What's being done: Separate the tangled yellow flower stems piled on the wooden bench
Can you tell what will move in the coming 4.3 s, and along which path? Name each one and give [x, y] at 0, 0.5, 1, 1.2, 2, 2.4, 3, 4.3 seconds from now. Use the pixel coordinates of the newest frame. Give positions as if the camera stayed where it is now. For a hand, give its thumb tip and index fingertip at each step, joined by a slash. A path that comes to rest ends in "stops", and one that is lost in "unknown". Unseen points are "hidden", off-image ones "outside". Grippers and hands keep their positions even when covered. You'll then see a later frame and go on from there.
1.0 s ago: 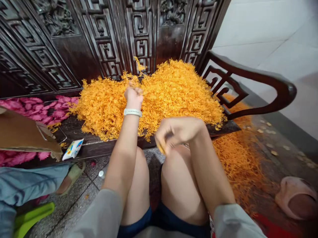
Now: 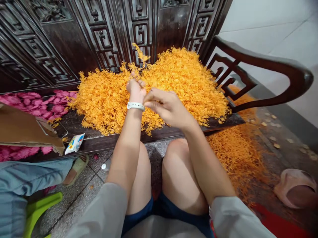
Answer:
yellow flower stem: [138, 71] [143, 70] [145, 73] [128, 74] [144, 70] [141, 62] [130, 72] [133, 70]
right hand: [144, 104]/[148, 108] [168, 80]/[163, 81] [146, 111]/[146, 117] [157, 101]/[150, 98] [185, 70]/[176, 80] [173, 79]/[168, 86] [202, 68]/[192, 58] unknown

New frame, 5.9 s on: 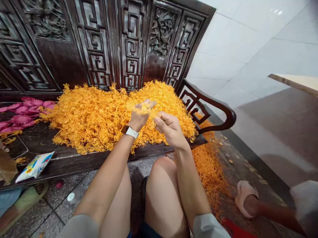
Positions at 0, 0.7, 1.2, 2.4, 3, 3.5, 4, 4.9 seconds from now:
yellow flower stem: [143, 108] [158, 114] [155, 117] [160, 112] [157, 113] [154, 113] [158, 119] [158, 116]
left hand: [151, 108]/[155, 108] [149, 115]/[158, 112] [154, 115]/[160, 103] [161, 112]/[160, 105] [153, 105]/[149, 109] [153, 113]/[154, 108] [160, 126]/[162, 112] [158, 114]/[158, 115]
right hand: [155, 118]/[158, 126] [165, 109]/[163, 108] [158, 113]/[156, 117] [166, 109]/[163, 106] [161, 119]/[160, 124] [168, 107]/[167, 103] [157, 116]/[160, 123] [164, 110]/[159, 114]

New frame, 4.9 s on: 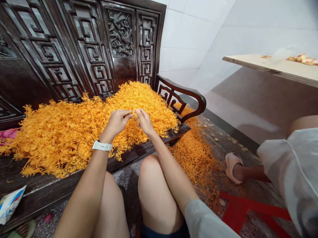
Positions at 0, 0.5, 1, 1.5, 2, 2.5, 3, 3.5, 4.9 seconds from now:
yellow flower stem: [134, 116] [134, 114] [137, 116] [138, 119] [137, 120] [136, 120] [140, 122] [136, 117] [114, 113]
left hand: [133, 114]/[135, 115] [136, 116]/[135, 115] [140, 111]/[137, 117] [138, 114]/[136, 116] [139, 118]/[133, 119] [137, 118]/[132, 119] [141, 117]/[134, 121] [137, 111]/[135, 117] [105, 93]/[110, 104]
right hand: [138, 108]/[136, 114] [136, 110]/[139, 118] [141, 106]/[143, 117] [139, 103]/[139, 116] [141, 103]/[142, 119] [141, 103]/[140, 117] [155, 104]/[151, 119] [137, 106]/[140, 114] [126, 107]/[127, 109]

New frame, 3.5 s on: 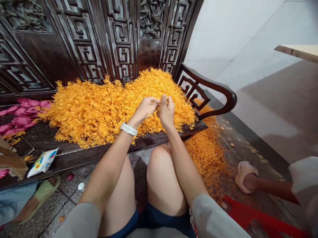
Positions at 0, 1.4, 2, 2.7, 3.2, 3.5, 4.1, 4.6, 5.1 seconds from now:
yellow flower stem: [158, 106] [138, 99] [150, 102] [123, 89] [208, 126] hidden hidden hidden hidden
tangled bunch of yellow flower stems: hidden hidden hidden hidden hidden hidden hidden [88, 109] [101, 104]
left hand: [159, 100]/[157, 106] [132, 77]/[136, 89] [155, 99]/[147, 104] [117, 77]/[128, 86] [134, 87]/[137, 90] [114, 92]/[115, 94] [105, 111]/[105, 110] [86, 109]/[89, 108] [100, 108]/[104, 101]
right hand: [163, 94]/[162, 103] [152, 94]/[150, 96] [156, 95]/[159, 98] [151, 100]/[151, 91] [196, 141]/[195, 136] unknown

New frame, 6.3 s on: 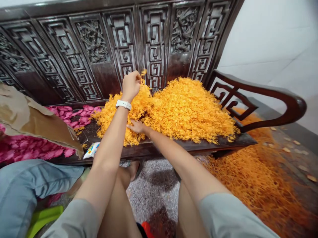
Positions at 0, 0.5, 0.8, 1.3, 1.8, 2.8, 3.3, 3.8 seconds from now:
tangled bunch of yellow flower stems: [141, 85] [128, 53] [136, 35] [145, 63] [153, 66] [133, 78] [141, 81] [99, 41]
left hand: [139, 82]/[141, 81] [135, 29]/[131, 36] [139, 3]/[137, 20] [153, 43]/[150, 55] [162, 50]/[161, 58] [142, 72]/[140, 79] [147, 81]/[141, 79] [120, 20]/[118, 32]
right hand: [125, 126]/[129, 119] [127, 127]/[132, 121] [127, 128]/[133, 122] [140, 121]/[146, 121] unknown

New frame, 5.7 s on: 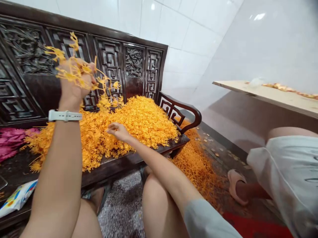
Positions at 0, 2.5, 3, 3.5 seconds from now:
tangled bunch of yellow flower stems: [84, 74] [94, 89] [71, 86] [93, 83]
left hand: [95, 66]/[97, 74] [109, 86]/[104, 87] [81, 76]/[83, 86] [109, 76]/[105, 83]
right hand: [106, 131]/[107, 128] [109, 111]/[116, 121] [107, 140]/[110, 140] [109, 123]/[112, 111]

